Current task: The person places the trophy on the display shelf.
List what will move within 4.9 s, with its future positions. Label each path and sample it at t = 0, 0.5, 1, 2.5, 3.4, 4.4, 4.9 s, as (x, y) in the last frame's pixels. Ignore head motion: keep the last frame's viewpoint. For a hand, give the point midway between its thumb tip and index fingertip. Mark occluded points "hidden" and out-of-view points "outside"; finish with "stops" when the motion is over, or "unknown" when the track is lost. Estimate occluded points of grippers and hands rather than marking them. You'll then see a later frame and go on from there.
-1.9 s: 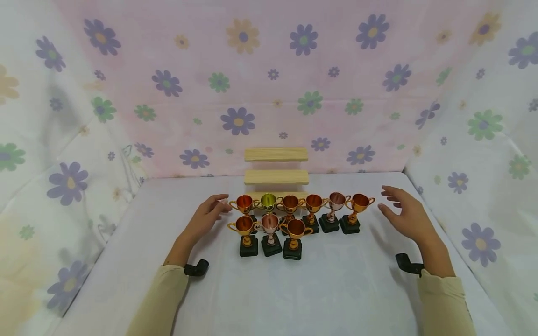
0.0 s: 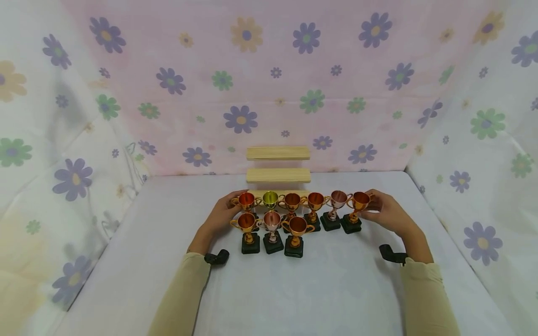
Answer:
small bronze trophy: (356, 212) (356, 212) (359, 211) (364, 189) (354, 154) (326, 132) (301, 131)
right hand: (352, 207) (350, 209) (352, 207) (357, 186) (349, 151) (320, 130) (296, 130)

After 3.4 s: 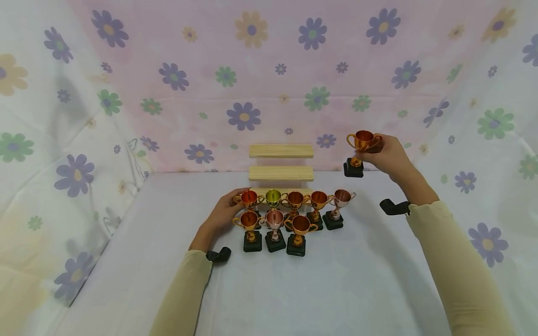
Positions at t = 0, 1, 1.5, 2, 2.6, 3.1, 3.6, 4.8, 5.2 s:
small bronze trophy: (358, 153) (330, 130) (305, 129) (289, 130) (277, 134) (273, 135) (266, 135) (260, 134) (259, 134)
right hand: (353, 150) (325, 128) (300, 128) (285, 129) (274, 132) (268, 133) (261, 132) (256, 133) (254, 132)

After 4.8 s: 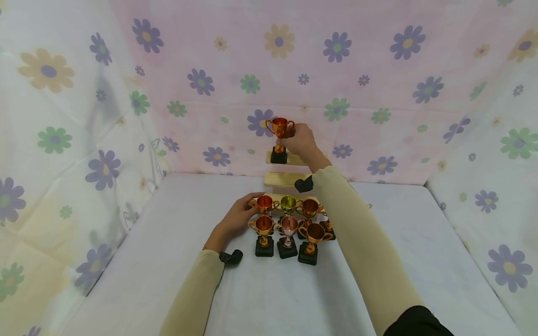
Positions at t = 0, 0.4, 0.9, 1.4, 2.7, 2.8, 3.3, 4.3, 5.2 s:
right hand: (275, 139) (273, 138) (273, 138) (273, 137) (281, 138) (282, 138) (300, 144) (343, 175) (355, 200)

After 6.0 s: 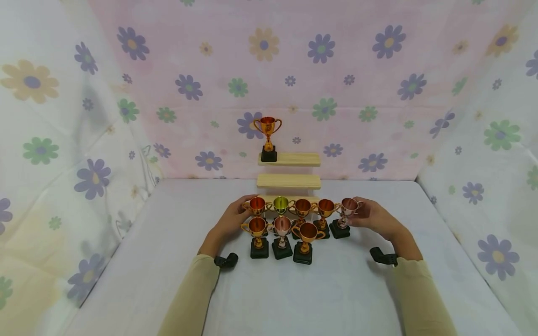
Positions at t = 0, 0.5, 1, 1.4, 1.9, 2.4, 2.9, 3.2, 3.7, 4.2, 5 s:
small pinkish silver trophy: (344, 217) (345, 218) (347, 216) (350, 211) (350, 193) (343, 173) (329, 156) (318, 149) (307, 144) (297, 141) (290, 141)
right hand: (340, 215) (338, 216) (341, 213) (344, 207) (344, 192) (337, 172) (324, 154) (313, 146) (301, 143) (293, 140) (285, 139)

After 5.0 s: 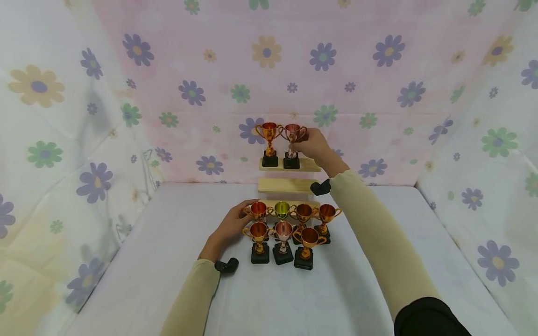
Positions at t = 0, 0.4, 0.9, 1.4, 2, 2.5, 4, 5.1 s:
right hand: (286, 144) (285, 144) (285, 144) (288, 143) (312, 147) (327, 169) (319, 215) (319, 218)

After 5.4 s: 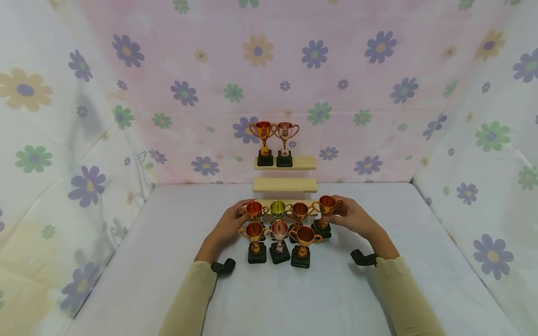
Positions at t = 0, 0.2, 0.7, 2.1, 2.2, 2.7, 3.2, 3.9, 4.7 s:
small bronze trophy: (324, 217) (325, 213) (326, 202) (319, 160) (318, 158) (314, 151) (310, 149) (308, 147) (305, 146)
right hand: (317, 212) (318, 209) (320, 198) (314, 156) (313, 155) (308, 147) (304, 147) stops

